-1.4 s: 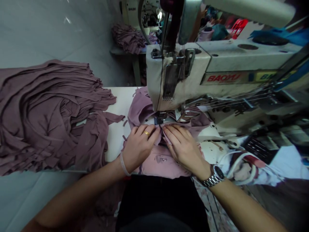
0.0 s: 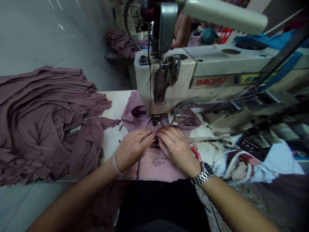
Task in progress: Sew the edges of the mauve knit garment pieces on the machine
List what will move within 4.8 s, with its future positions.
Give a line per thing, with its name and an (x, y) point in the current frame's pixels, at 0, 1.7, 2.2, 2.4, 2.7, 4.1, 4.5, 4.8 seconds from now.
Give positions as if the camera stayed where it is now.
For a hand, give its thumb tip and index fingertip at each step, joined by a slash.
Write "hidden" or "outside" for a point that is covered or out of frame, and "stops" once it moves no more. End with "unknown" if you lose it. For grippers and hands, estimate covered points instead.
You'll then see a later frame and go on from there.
mauve knit garment piece: (155, 124) hidden (135, 97) stops
mauve knit garment piece: hidden (129, 121) (141, 111) (146, 118) (155, 119) (154, 129) stops
left hand: (153, 141)/(156, 135) (143, 87)/(144, 87) (113, 117)/(118, 112) (104, 122)/(103, 122) unknown

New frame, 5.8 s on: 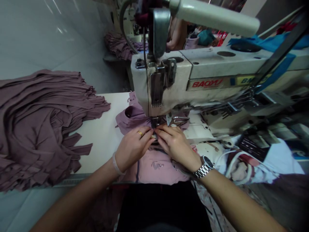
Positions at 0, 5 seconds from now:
left hand: (154, 140)/(154, 131) (116, 121)/(122, 113)
right hand: (158, 137)/(154, 131) (183, 116)/(185, 112)

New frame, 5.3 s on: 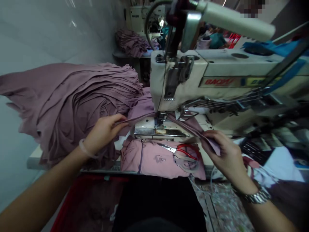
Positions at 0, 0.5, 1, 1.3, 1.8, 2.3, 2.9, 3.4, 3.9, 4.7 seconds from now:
mauve knit garment piece: (157, 114) (159, 115) (154, 115) (159, 127) (161, 128) (160, 128) (159, 124) (159, 124) (159, 124) (161, 120)
left hand: (128, 124)/(128, 121) (119, 138)/(118, 138) (105, 113)/(107, 110) (153, 138)/(162, 132) (149, 137)/(152, 138) (151, 139)/(157, 134) (156, 138)/(161, 129) (156, 138)/(161, 128) (154, 137)/(161, 127) (154, 136)/(161, 130)
right hand: (202, 143)/(201, 138) (219, 138)/(215, 138) (196, 136)/(189, 121) (179, 136)/(170, 127) (176, 139)/(169, 130) (172, 139)/(166, 130) (170, 136)/(165, 126) (164, 140)/(163, 128) (166, 138)/(162, 127) (166, 135)/(162, 131)

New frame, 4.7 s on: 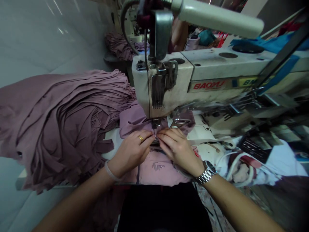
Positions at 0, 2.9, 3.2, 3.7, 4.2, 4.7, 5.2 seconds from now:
mauve knit garment piece: hidden hidden (144, 113) (147, 116) (149, 118) (152, 131) (152, 130)

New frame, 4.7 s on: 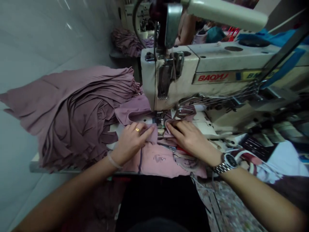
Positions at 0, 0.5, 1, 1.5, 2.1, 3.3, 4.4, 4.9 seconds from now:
mauve knit garment piece: (154, 125) (155, 123) (156, 124) (156, 124) (155, 121) (153, 115) (141, 114) (141, 114)
mauve knit garment piece: hidden hidden hidden hidden hidden hidden (142, 94) (150, 107)
left hand: (146, 137)/(156, 128) (149, 138)/(157, 128) (152, 138)/(156, 127) (151, 138)/(157, 127) (152, 135)/(157, 125) (155, 131)/(155, 127) (137, 86)/(141, 84) (109, 119)/(110, 118)
right hand: (173, 137)/(164, 126) (169, 137)/(162, 128) (165, 133)/(162, 123) (163, 138)/(159, 126) (161, 137)/(159, 127) (163, 134)/(158, 127) unknown

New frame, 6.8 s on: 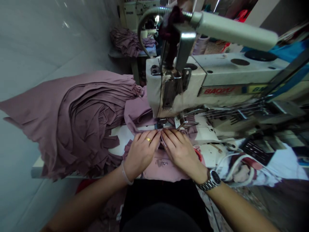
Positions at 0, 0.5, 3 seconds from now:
mauve knit garment piece: (158, 127) (158, 127) (144, 120)
left hand: (155, 143)/(161, 133) (155, 142)/(160, 134) (87, 105)/(93, 106)
right hand: (165, 144)/(162, 133) (166, 142)/(161, 134) (226, 140)/(202, 139)

